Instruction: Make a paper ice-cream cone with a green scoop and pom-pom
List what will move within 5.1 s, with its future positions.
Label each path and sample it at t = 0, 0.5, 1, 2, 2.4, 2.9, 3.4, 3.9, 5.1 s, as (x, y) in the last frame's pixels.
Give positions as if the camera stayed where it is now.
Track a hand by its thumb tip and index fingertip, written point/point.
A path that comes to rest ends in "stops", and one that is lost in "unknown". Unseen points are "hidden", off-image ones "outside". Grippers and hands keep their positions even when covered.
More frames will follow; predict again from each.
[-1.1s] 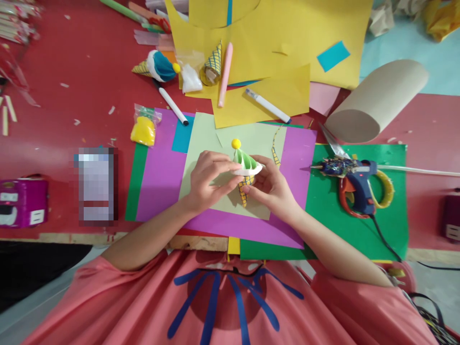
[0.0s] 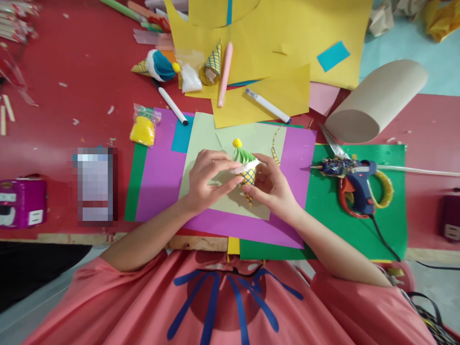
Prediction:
left hand: (242, 176)/(239, 166) (238, 174)/(236, 165) (240, 174)/(243, 169) (237, 172)/(241, 167) (242, 175)/(242, 170) (232, 165)/(234, 158) (250, 181)/(243, 177) (250, 182)/(243, 181) (246, 181)/(258, 171)
right hand: (242, 187)/(249, 158) (246, 184)/(247, 159) (241, 190)/(245, 160) (245, 184)/(245, 159) (239, 190)/(249, 162) (247, 180)/(251, 155) (253, 172)/(248, 162) (249, 176)/(246, 165) (254, 173)/(249, 175)

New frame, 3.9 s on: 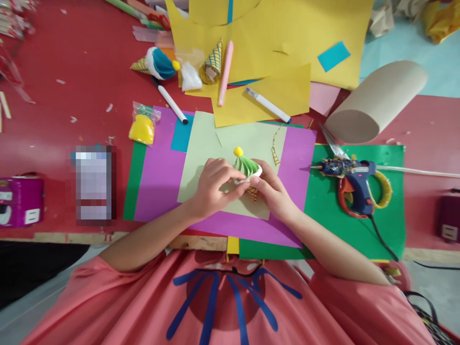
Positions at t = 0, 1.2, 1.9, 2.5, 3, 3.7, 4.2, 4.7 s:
left hand: (250, 181)/(243, 181) (246, 181)/(258, 171) (244, 179)/(257, 169) (243, 179)/(257, 169) (243, 181)/(264, 163) (246, 181)/(260, 165) (248, 189)/(263, 164) (249, 188)/(261, 160)
right hand: (249, 176)/(246, 165) (254, 173)/(248, 175) (254, 174)/(247, 155) (262, 167)/(249, 160) (256, 170)/(252, 152) (259, 168)/(251, 157) (258, 169)/(251, 149) (262, 166)/(253, 150)

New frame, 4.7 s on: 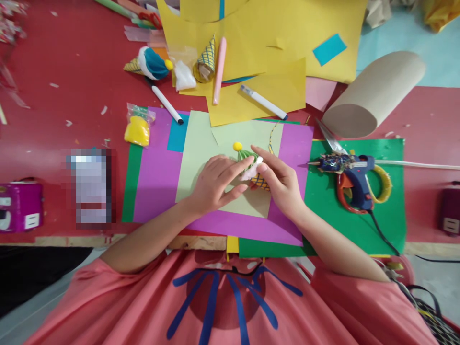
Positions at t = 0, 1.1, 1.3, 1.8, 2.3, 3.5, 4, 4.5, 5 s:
left hand: (246, 187)/(257, 158) (239, 177)/(238, 143) (240, 180)/(238, 148) (242, 183)/(241, 151) (240, 180)/(238, 148) (239, 184)/(242, 152) (239, 183)/(240, 151) (239, 179)/(231, 134) (241, 178)/(246, 151)
right hand: (257, 164)/(249, 148) (248, 175)/(254, 151) (250, 173)/(251, 158) (246, 175)/(245, 167) (248, 175)/(243, 165) (252, 173)/(239, 165) (249, 173)/(238, 165) (241, 179)/(242, 152) (243, 178)/(245, 159)

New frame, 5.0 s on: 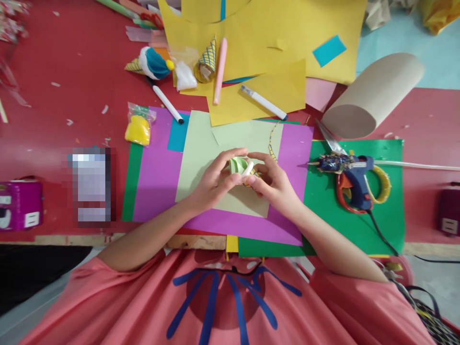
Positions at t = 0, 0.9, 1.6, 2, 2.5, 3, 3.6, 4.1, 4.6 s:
left hand: (241, 178)/(247, 150) (242, 176)/(247, 155) (242, 179)/(251, 155) (238, 179)/(245, 157) (238, 178)/(245, 157) (238, 177)/(239, 143) (243, 180)/(258, 170) (241, 176)/(256, 167) (241, 178)/(255, 167)

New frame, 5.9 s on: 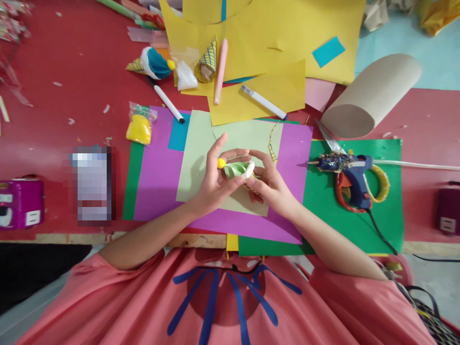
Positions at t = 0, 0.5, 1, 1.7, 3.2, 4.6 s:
left hand: (245, 181)/(227, 134) (245, 185)/(234, 141) (241, 177)/(235, 141) (240, 173)/(235, 142) (244, 174)/(236, 149) (240, 174)/(245, 158)

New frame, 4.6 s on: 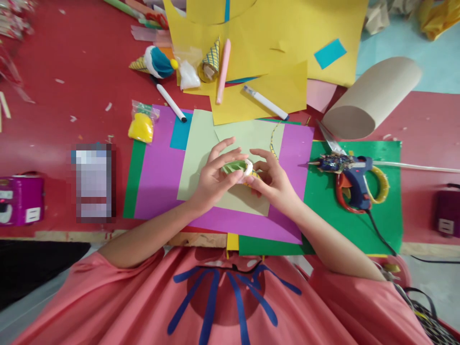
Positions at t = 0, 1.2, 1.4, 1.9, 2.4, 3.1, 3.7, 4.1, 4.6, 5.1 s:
left hand: (242, 173)/(246, 158) (246, 176)/(239, 144) (246, 174)/(239, 144) (246, 179)/(237, 142) (235, 175)/(236, 142) (245, 172)/(250, 161) (243, 171)/(250, 160) (244, 172)/(251, 164) (243, 172)/(252, 164) (230, 160)/(233, 134)

